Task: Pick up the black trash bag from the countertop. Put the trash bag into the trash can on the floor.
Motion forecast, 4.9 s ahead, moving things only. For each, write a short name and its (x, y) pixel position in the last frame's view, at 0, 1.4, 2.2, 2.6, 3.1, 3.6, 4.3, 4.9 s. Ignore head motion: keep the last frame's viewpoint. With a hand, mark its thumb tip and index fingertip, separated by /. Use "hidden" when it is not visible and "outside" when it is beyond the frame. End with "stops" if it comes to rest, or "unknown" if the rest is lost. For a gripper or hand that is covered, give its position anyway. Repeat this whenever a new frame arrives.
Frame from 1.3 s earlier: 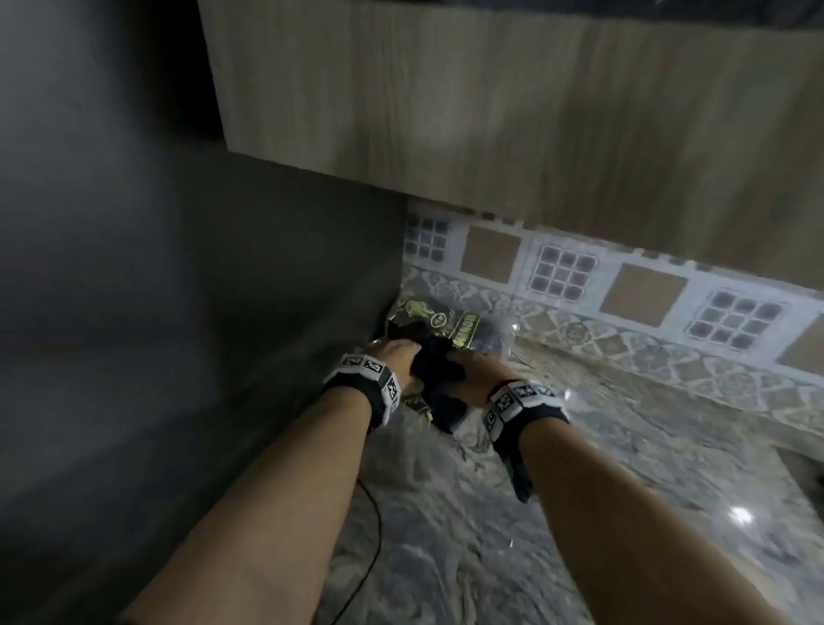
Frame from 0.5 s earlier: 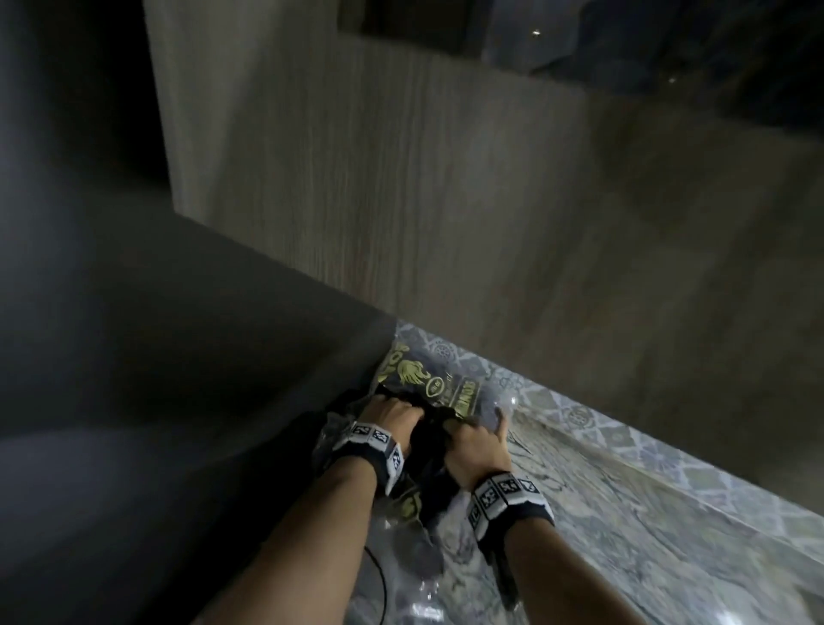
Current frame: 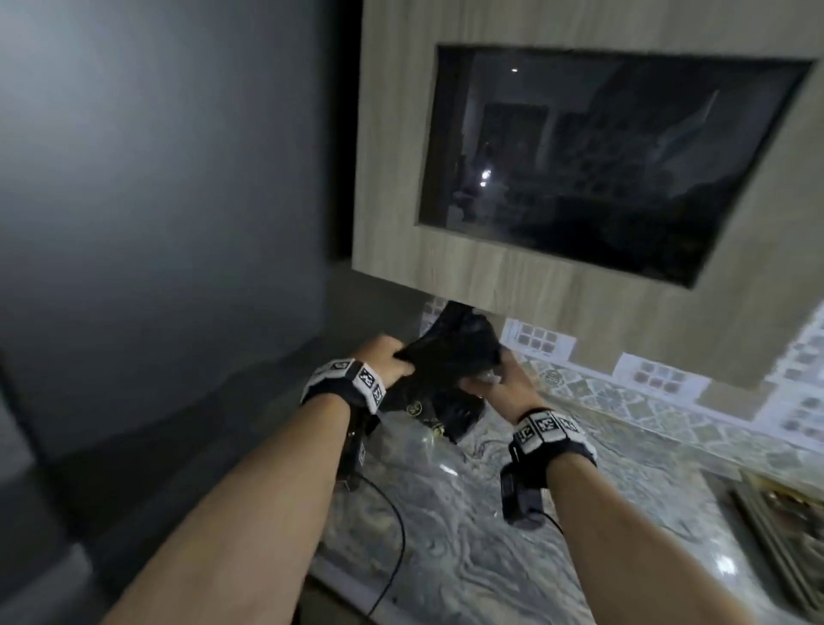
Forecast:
black trash bag: (444, 358) (364, 515) (278, 550) (286, 619) outside outside outside outside
left hand: (413, 368)/(411, 369) (354, 375)/(344, 394) (213, 530)/(174, 414) (180, 569)/(154, 584) outside outside outside outside
right hand: (456, 379)/(488, 343) (344, 404)/(303, 403) (368, 453)/(367, 434) (345, 494)/(361, 490) (315, 561)/(336, 559) outside outside outside

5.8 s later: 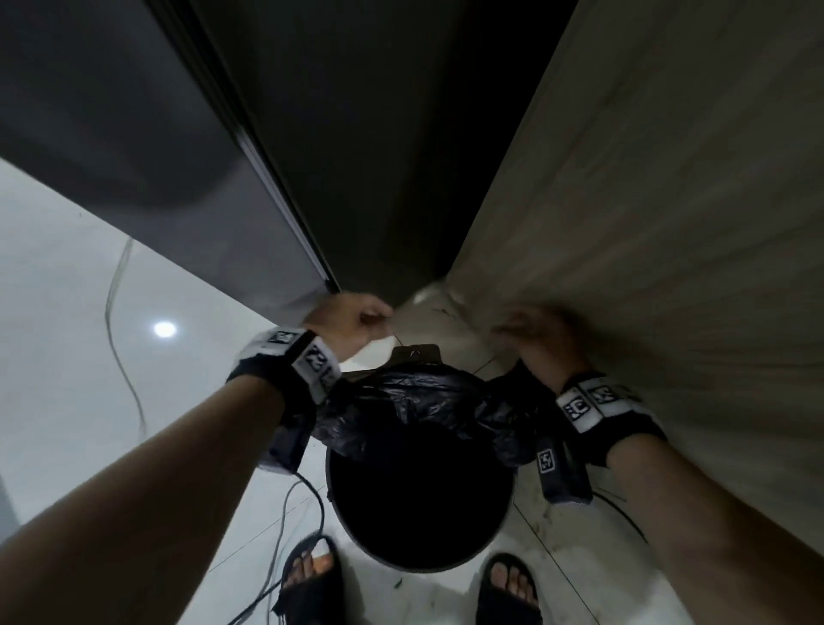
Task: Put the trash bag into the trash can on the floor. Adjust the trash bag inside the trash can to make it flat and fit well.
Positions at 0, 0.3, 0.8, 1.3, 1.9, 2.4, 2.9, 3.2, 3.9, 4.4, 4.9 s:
black trash bag: (418, 410) (421, 425) (417, 400) (413, 390) (408, 429) (409, 445) (404, 443) (406, 446) (397, 434) (394, 437) (413, 446)
round black trash can: (420, 470) (419, 470) (418, 431) (411, 408) (408, 452) (411, 453) (406, 449) (406, 454) (408, 442) (407, 441) (412, 451)
left hand: (391, 331)/(393, 316) (363, 396)/(368, 379) (333, 424)/(342, 412) (319, 449)/(311, 451) (353, 543)/(340, 486) (342, 540)/(356, 539) (341, 548)/(344, 538) (331, 415)/(337, 424) (448, 479)/(405, 428) (430, 527)/(430, 509) (375, 431)/(371, 405)
right hand: (491, 332)/(492, 316) (485, 413)/(489, 417) (503, 419)/(510, 437) (529, 474)/(517, 465) (506, 513)/(512, 494) (508, 533)/(511, 540) (511, 512)/(499, 508) (483, 414)/(488, 396) (431, 422)/(434, 382) (377, 406)/(386, 383) (472, 387)/(470, 357)

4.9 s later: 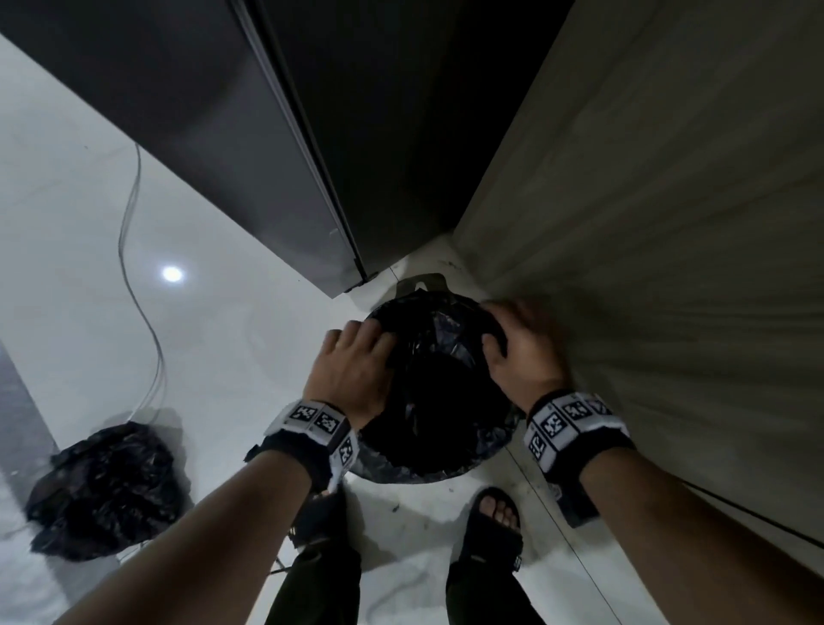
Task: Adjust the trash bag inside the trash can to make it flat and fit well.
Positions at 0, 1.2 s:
left hand: (392, 371)/(389, 347) (344, 393)/(368, 339)
right hand: (487, 335)/(486, 306) (535, 383)/(512, 326)

